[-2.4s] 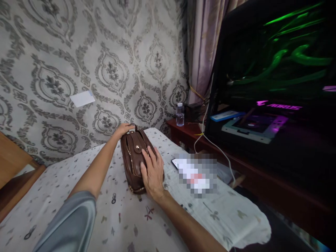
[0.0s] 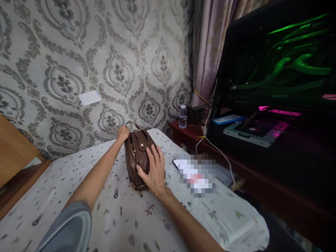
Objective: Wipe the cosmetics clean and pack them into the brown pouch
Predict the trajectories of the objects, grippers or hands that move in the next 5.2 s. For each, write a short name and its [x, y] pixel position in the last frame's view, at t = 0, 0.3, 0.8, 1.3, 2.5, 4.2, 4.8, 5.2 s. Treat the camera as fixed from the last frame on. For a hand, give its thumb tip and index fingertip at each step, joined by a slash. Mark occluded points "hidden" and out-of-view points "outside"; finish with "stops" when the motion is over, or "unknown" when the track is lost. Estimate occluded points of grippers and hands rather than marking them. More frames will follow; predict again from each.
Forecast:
left hand: [131, 127]/[128, 125] [129, 127]/[126, 125] [128, 127]/[128, 128] [139, 123]/[137, 122] [137, 125]/[137, 128] [145, 130]/[141, 131] [145, 130]/[141, 133] [147, 133]/[142, 136]

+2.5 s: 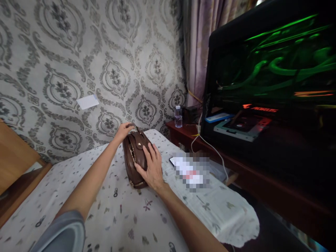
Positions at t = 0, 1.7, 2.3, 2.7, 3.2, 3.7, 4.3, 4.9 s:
left hand: [134, 127]/[134, 129] [141, 131]/[138, 132] [141, 131]/[138, 134] [143, 133]/[139, 137] [137, 135]/[136, 134] [128, 138]/[125, 140] [129, 141]/[126, 144] [143, 135]/[139, 138]
right hand: [136, 162]/[142, 146] [136, 164]/[147, 149] [136, 164]/[142, 148] [134, 165]/[140, 150] [135, 164]/[141, 151] [138, 164]/[141, 150] [137, 164]/[142, 151] [137, 165]/[142, 155]

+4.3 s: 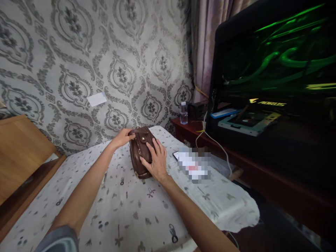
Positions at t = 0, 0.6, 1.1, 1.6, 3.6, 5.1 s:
left hand: [135, 135]/[132, 138] [148, 130]/[144, 133] [150, 130]/[145, 132] [149, 132]/[146, 135] [149, 136]/[147, 136] [137, 140]/[130, 144]
right hand: [141, 156]/[146, 144] [141, 157]/[146, 147] [141, 157]/[145, 148] [142, 157]/[145, 146] [149, 152]/[159, 142] [142, 158]/[157, 141]

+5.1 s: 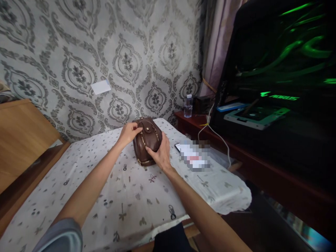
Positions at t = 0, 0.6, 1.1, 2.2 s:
left hand: [142, 129]/[136, 133] [144, 135]/[139, 140] [153, 128]/[152, 129] [142, 134]/[141, 137]
right hand: [146, 146]/[162, 131] [146, 146]/[162, 131] [156, 143]/[165, 136] [148, 146]/[165, 135]

